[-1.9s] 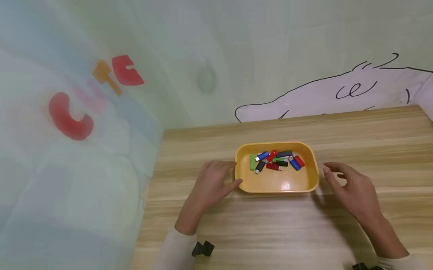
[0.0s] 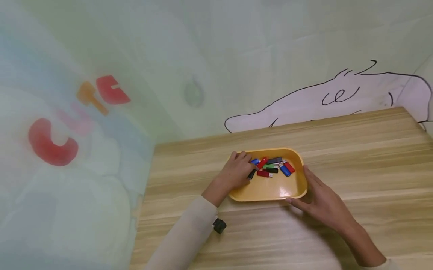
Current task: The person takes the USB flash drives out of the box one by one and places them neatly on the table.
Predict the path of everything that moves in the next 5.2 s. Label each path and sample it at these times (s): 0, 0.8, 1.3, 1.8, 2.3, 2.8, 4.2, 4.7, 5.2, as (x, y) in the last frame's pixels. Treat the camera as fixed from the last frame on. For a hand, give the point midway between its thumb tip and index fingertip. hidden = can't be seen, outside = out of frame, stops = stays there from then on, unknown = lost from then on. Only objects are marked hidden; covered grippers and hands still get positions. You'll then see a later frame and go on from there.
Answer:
black USB flash drive: (252, 174) (248, 171) (240, 175) (237, 192) (232, 209) (236, 211) stops
left hand: (245, 175) (241, 172) (234, 177) (230, 193) (227, 209) (229, 212) (228, 208) (224, 190) (228, 173)

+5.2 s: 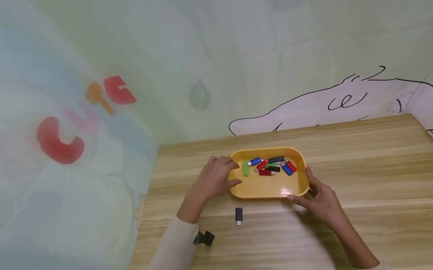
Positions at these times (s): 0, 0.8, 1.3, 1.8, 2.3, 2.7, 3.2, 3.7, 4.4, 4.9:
green USB flash drive: (246, 169) (246, 169) (246, 170) (246, 171) (245, 172) (244, 173) (244, 175) (243, 178) (245, 188) (247, 198)
left hand: (231, 175) (238, 168) (240, 168) (239, 171) (239, 172) (238, 172) (238, 173) (238, 177) (240, 189) (241, 198)

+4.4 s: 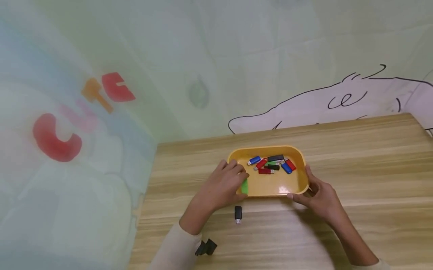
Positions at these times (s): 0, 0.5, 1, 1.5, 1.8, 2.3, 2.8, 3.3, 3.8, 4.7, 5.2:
green USB flash drive: (244, 187) (246, 197) (247, 206) (248, 214) stops
left hand: (240, 187) (241, 197) (241, 207) (243, 215) (241, 217) (239, 218) (240, 218) (241, 217) (240, 217) (244, 213) (243, 203)

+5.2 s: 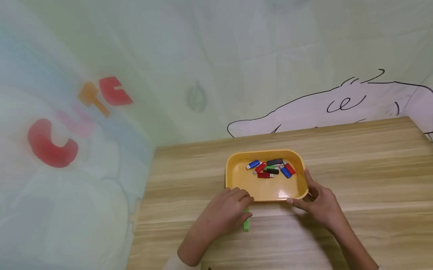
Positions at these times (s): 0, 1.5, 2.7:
left hand: (243, 207) (240, 179) (254, 167)

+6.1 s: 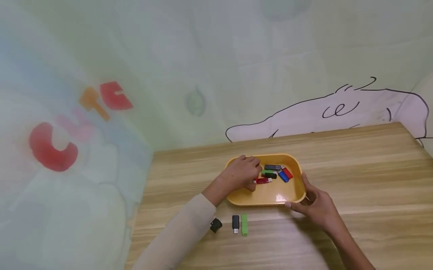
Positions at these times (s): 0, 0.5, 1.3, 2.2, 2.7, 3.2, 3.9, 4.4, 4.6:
red USB flash drive: hidden (257, 178) (256, 183) (255, 189) (253, 194) (252, 199) (251, 205) (253, 211) (253, 213)
left hand: (246, 179) (248, 180) (248, 183) (248, 190) (247, 193) (245, 199) (247, 204) (247, 210) (247, 212)

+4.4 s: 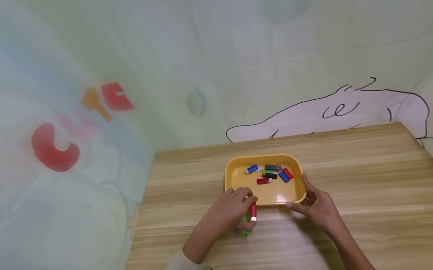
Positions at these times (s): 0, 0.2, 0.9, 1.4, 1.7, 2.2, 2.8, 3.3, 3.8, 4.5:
red USB flash drive: (253, 211) (254, 213) (255, 222) (257, 224) (257, 225) stops
left hand: (248, 210) (247, 212) (249, 221) (252, 222) (251, 225) (249, 223) (248, 224) (248, 226) stops

